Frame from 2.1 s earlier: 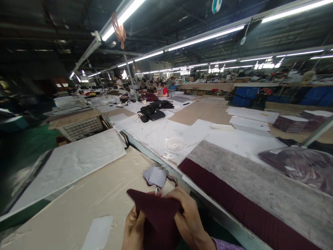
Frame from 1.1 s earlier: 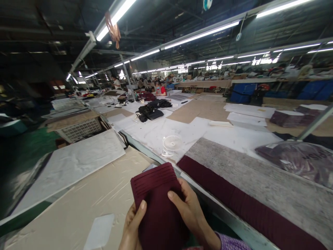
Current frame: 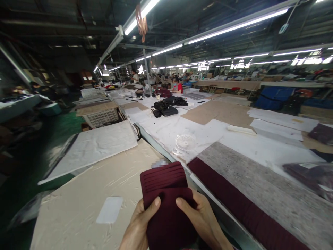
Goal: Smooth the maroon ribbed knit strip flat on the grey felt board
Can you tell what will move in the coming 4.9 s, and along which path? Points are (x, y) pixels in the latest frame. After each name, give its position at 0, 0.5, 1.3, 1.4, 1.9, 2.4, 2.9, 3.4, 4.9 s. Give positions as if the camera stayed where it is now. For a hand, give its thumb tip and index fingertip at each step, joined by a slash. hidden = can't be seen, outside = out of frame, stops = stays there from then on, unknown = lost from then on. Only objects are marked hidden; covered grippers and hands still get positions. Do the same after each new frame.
left hand: (162, 196)/(163, 191) (164, 199)/(164, 193) (163, 201)/(163, 193) (163, 200)/(163, 194) (160, 199)/(161, 191) (161, 198)/(162, 191) (162, 202)/(163, 194) (163, 204)/(165, 196) (167, 197)/(167, 190)
right hand: (176, 198)/(173, 197) (179, 201)/(178, 200) (179, 197)/(180, 199) (179, 196)/(180, 199) (178, 197)/(177, 186) (177, 195)/(177, 197) (178, 199)/(176, 199) (180, 198)/(180, 182) (184, 199)/(181, 181)

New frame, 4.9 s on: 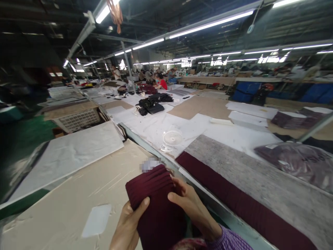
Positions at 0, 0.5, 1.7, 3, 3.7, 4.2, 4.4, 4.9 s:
stack of maroon fabric pieces: (155, 205) (194, 198) (307, 245) (302, 244) outside outside outside outside
left hand: (152, 195)/(153, 188) (195, 198)/(190, 191) (266, 227)/(278, 232) (252, 223)/(273, 230) (273, 231)/(300, 243) (280, 236)/(304, 248) (281, 237)/(303, 248) (283, 237)/(299, 239)
right hand: (169, 195)/(166, 178) (208, 188)/(205, 190) (299, 229)/(302, 233) (295, 229)/(295, 227) (295, 229)/(295, 227) (294, 226)/(294, 223) (297, 225)/(299, 225) outside

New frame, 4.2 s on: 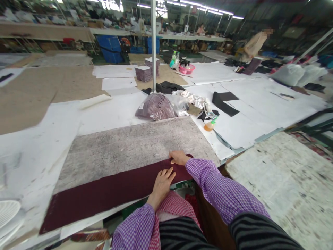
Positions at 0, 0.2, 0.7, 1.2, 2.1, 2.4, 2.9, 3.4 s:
left hand: (167, 182)/(176, 173) (168, 181)/(176, 173) (169, 178)/(173, 170) (165, 183)/(175, 174) (165, 182)/(175, 174) (165, 183)/(175, 173) (167, 182)/(176, 171) (161, 175)/(165, 169)
right hand: (170, 161)/(170, 158) (171, 159)/(171, 156) (190, 159)/(191, 158) (190, 159)/(192, 160) (190, 158)/(192, 159) (190, 157)/(192, 158) (189, 158)/(192, 157) (174, 163)/(175, 154)

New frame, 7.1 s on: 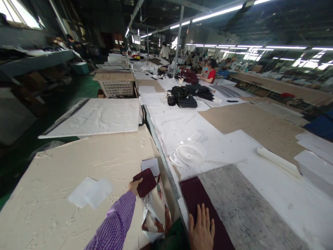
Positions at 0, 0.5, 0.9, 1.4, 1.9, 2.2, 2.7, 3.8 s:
stack of maroon fabric pieces: (145, 182) (140, 199) outside outside outside outside outside outside
left hand: (142, 175)/(143, 176) (134, 193)/(136, 187) outside/(121, 231) outside outside outside outside outside/(110, 241)
right hand: (191, 217)/(200, 204) (194, 222)/(201, 207) (146, 245)/(144, 236) outside outside outside outside outside

